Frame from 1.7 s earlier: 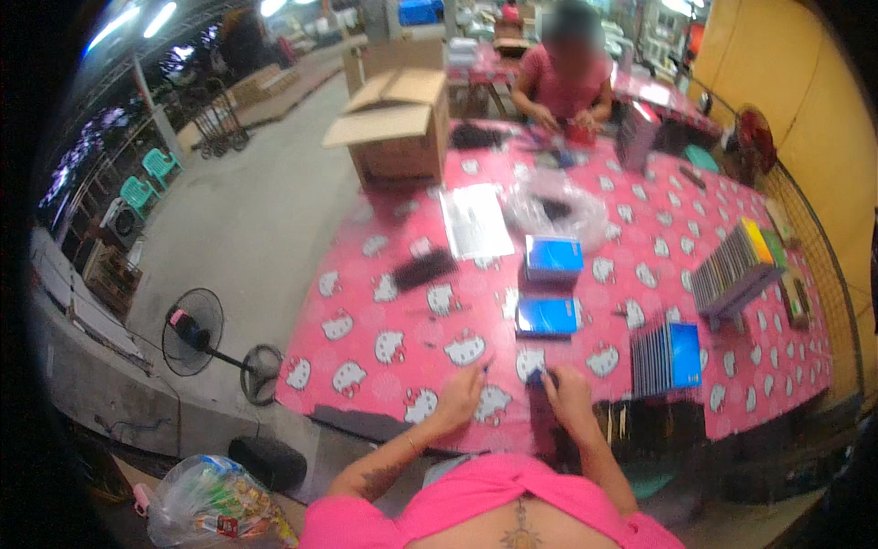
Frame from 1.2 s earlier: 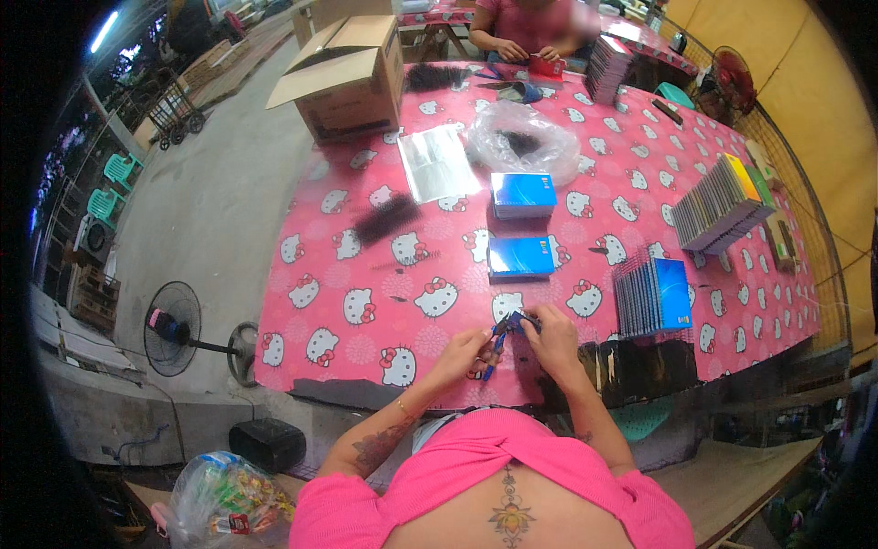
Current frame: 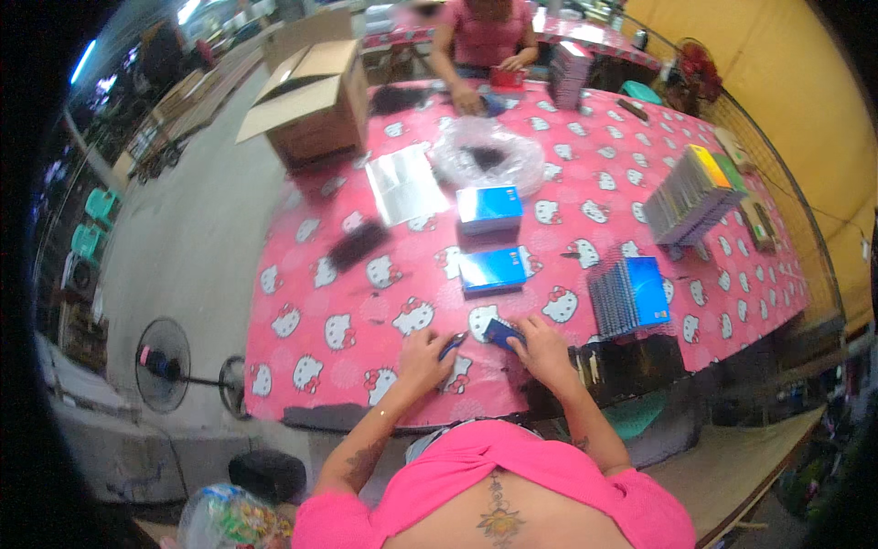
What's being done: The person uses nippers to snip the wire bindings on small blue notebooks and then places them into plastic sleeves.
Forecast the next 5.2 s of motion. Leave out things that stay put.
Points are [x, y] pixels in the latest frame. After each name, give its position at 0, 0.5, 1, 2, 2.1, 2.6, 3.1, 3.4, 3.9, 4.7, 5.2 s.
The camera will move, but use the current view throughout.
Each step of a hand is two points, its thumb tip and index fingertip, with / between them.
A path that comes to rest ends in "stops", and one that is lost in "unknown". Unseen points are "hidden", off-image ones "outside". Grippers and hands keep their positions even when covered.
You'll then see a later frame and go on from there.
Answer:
small blue notebook: [505, 335] [653, 279] [644, 287] stops
small blue notebook: [492, 269] [492, 269] [492, 269] [507, 338] [508, 337] [500, 340] [506, 337] [506, 338] [504, 342] stops
black spiral wire coil: hidden hidden hidden hidden hidden [385, 276] [456, 321] [453, 322] [447, 316] [437, 315] [435, 311]
left hand: [457, 353]/[455, 335] [460, 347]/[457, 331] [463, 323]/[461, 304] [491, 340]/[501, 318] [479, 329]/[484, 308] [400, 287]/[395, 276] [467, 324]/[468, 313] [465, 322]/[466, 311] [470, 332]/[469, 318] [484, 340]/[462, 296] [478, 343]/[468, 301]
right hand: [511, 338]/[512, 322] [666, 278]/[673, 263] [659, 283]/[665, 274] [514, 342]/[523, 330] [516, 337]/[526, 328] [508, 345]/[510, 331] [514, 341]/[515, 326] [516, 340]/[515, 326] [512, 344]/[509, 329] [508, 344]/[506, 327] [502, 345]/[501, 328]

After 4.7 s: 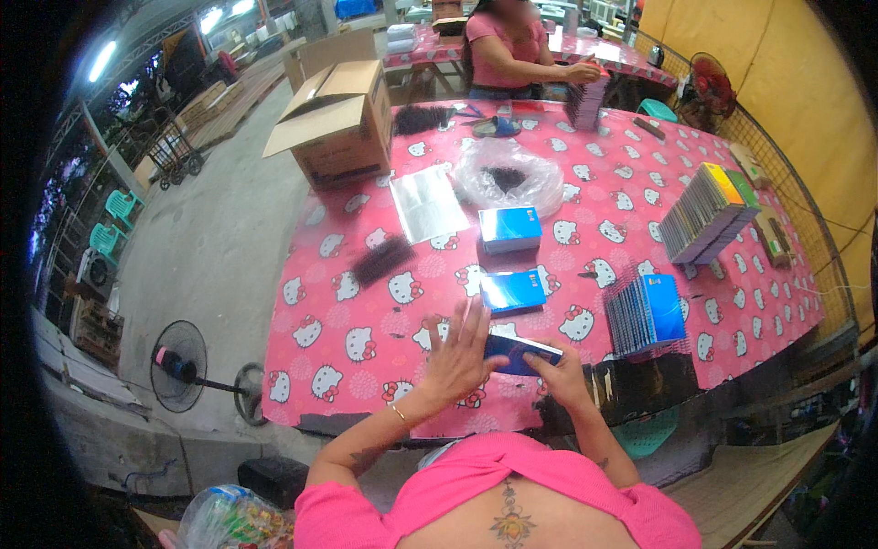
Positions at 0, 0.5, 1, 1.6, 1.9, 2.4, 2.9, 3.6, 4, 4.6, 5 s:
black spiral wire coil: [460, 329] [458, 326] [465, 322] [469, 324] [471, 327] [478, 325] [482, 322] [523, 322] [503, 337] [492, 343] hidden
left hand: [504, 355]/[484, 312] [498, 358]/[490, 317] [507, 371]/[492, 320] [524, 375]/[512, 319] [528, 365]/[516, 310] [529, 379]/[526, 331] [542, 384]/[532, 318] [550, 396]/[552, 332] [545, 359]/[551, 343] [535, 363]/[532, 346] [511, 346]/[504, 333]
right hand: [528, 360]/[526, 344] [522, 361]/[521, 345] [524, 351]/[524, 339] [522, 351]/[521, 332] [515, 359]/[513, 338] [523, 358]/[519, 341] [525, 354]/[521, 334] [531, 358]/[526, 339] [521, 363]/[519, 354] [519, 377]/[532, 320] [534, 365]/[534, 344]

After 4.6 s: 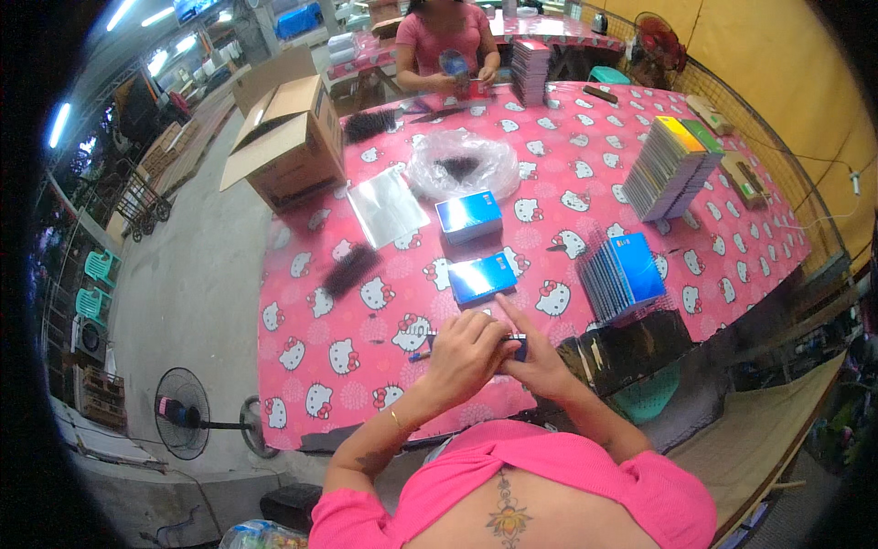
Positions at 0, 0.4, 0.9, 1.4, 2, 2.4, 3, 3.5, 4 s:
blue-handled nippers: [421, 357] [421, 357] [454, 353] [487, 366] [478, 360] [438, 355] stops
small blue notebook: [477, 344] [490, 352] [500, 352] [504, 346] [507, 347] [509, 347] [639, 246] [637, 268] [639, 267]
left hand: [509, 346]/[502, 329] [484, 333]/[476, 321] [448, 364]/[452, 351] [471, 361]/[487, 360] [476, 369]/[475, 350] [494, 353]/[496, 329] [623, 268]/[613, 237] [610, 282]/[599, 266] [493, 309]/[500, 294]
right hand: [497, 362]/[500, 303] [508, 348]/[504, 326] [506, 348]/[508, 337] [504, 348]/[506, 338] unknown

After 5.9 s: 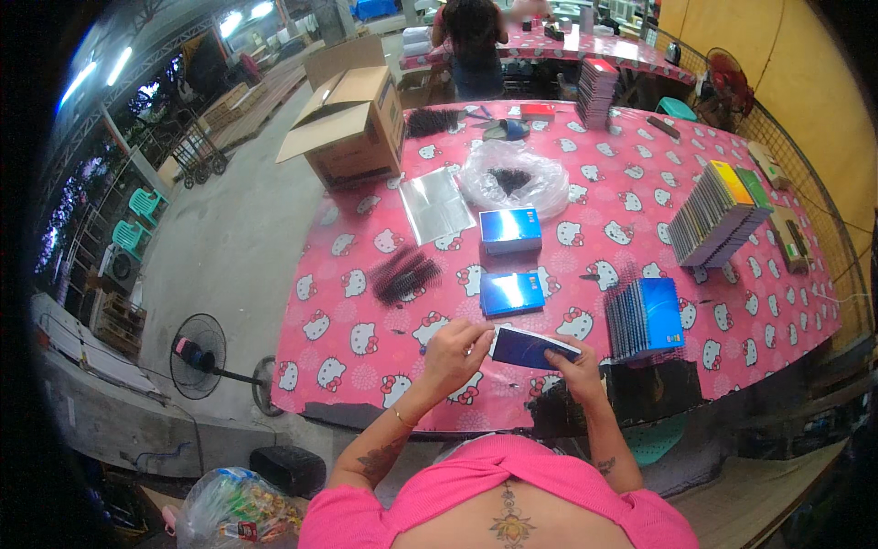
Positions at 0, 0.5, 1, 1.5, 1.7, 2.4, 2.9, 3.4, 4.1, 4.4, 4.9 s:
small blue notebook: [532, 350] [533, 360] [534, 361] [540, 354] [541, 354] [537, 339] [526, 343] [518, 338] [520, 323] [521, 338] [515, 360]
black spiral wire coil: [479, 332] [477, 340] [482, 335] [489, 318] [492, 314] [507, 309] [476, 327] [513, 320] [525, 310] hidden hidden
left hand: [488, 334]/[489, 330] [495, 349]/[498, 338] [505, 350]/[503, 335] [526, 356]/[510, 303] [530, 359]/[520, 306] [540, 375]/[540, 317] [534, 340]/[535, 308] [540, 389]/[536, 329] [555, 387]/[550, 321] [524, 354]/[523, 322] [503, 361]/[507, 349]
right hand: [546, 354]/[544, 339] [546, 366]/[541, 350] [545, 365]/[541, 349] [543, 357]/[542, 343] [550, 350]/[549, 334] [536, 351]/[537, 325] [525, 353]/[523, 332] [530, 349]/[530, 323] [535, 349]/[550, 306] [520, 363]/[540, 310] [523, 365]/[524, 353]

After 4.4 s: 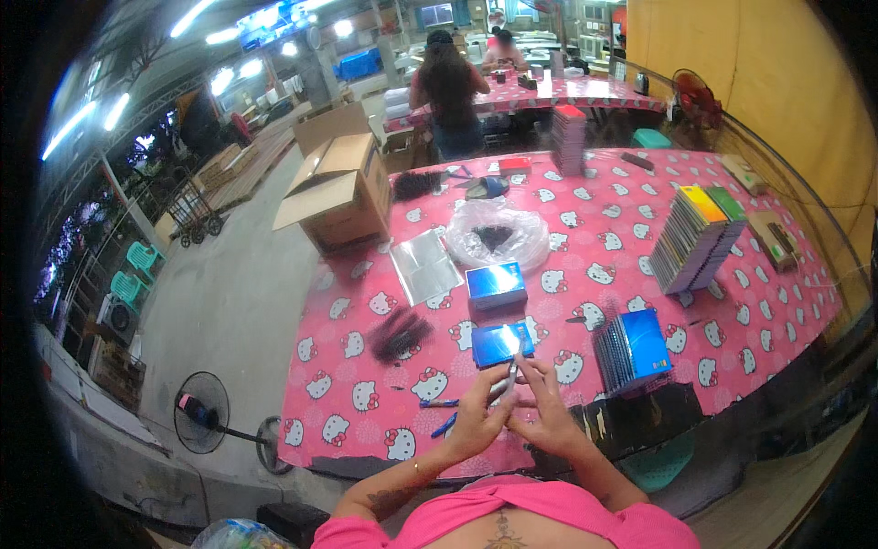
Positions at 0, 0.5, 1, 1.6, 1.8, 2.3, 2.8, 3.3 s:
blue-handled nippers: [444, 410] [444, 410] [444, 410] [448, 396] [481, 405] [492, 415] [462, 413] [432, 414]
small blue notebook: [509, 384] [510, 406] [510, 405] [510, 404] [512, 403] [514, 404] [629, 348] [645, 341]
left hand: [514, 398]/[510, 370] [500, 409]/[502, 397] [498, 407]/[499, 395] [452, 416]/[449, 397] [471, 415]/[479, 405] [488, 414]/[498, 416] [466, 424]/[463, 407] [494, 382]/[494, 365]
right hand: [510, 407]/[524, 356] [518, 409]/[518, 399] [511, 406]/[511, 395] [513, 400]/[512, 389] [514, 398]/[512, 389] [513, 400]/[512, 389] [642, 342]/[647, 325] [663, 329]/[669, 319]

